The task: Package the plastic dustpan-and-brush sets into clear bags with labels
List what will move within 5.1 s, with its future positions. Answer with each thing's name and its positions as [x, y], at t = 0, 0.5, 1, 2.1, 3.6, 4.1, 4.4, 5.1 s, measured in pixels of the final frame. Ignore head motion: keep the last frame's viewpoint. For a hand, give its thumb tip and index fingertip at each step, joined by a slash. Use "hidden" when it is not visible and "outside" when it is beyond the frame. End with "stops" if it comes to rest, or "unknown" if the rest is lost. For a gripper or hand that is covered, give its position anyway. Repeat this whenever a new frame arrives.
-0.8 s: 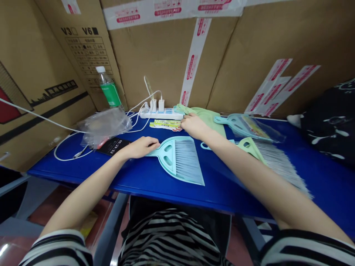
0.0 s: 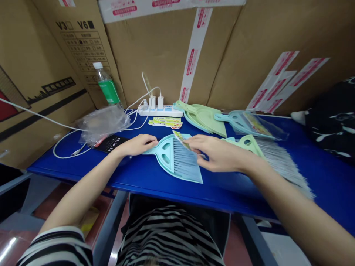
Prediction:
light blue dustpan and brush set: [176, 157] [176, 156] [175, 156] [174, 160] [181, 141] [187, 134] [194, 129] [190, 135]
yellow printed paper label: [181, 140] [182, 146] [188, 158] [184, 162] [188, 139] [195, 135] [202, 129] [199, 135]
clear plastic bag: hidden hidden hidden hidden [102, 123] [111, 125] [146, 138] [149, 148]
left hand: [160, 143]/[151, 150] [160, 144]/[152, 150] [160, 144]/[151, 150] [160, 145]/[151, 151] [124, 129]/[125, 123] [144, 135]/[149, 137] [162, 157]/[164, 158] [159, 146]/[155, 144]
right hand: [199, 155]/[193, 160] [193, 161]/[189, 160] [186, 168]/[176, 145] [191, 138]/[186, 139] [186, 135]/[188, 116] [196, 129]/[193, 118] [202, 124]/[200, 114] [200, 131]/[198, 126]

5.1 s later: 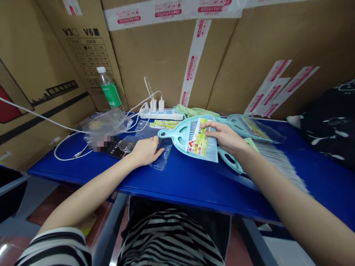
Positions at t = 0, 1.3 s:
light blue dustpan and brush set: [192, 137] [179, 149]
yellow printed paper label: [200, 137] [183, 149]
left hand: [161, 149]/[157, 146] [163, 140]/[162, 145]
right hand: [201, 134]/[199, 129] [185, 144]/[181, 137]

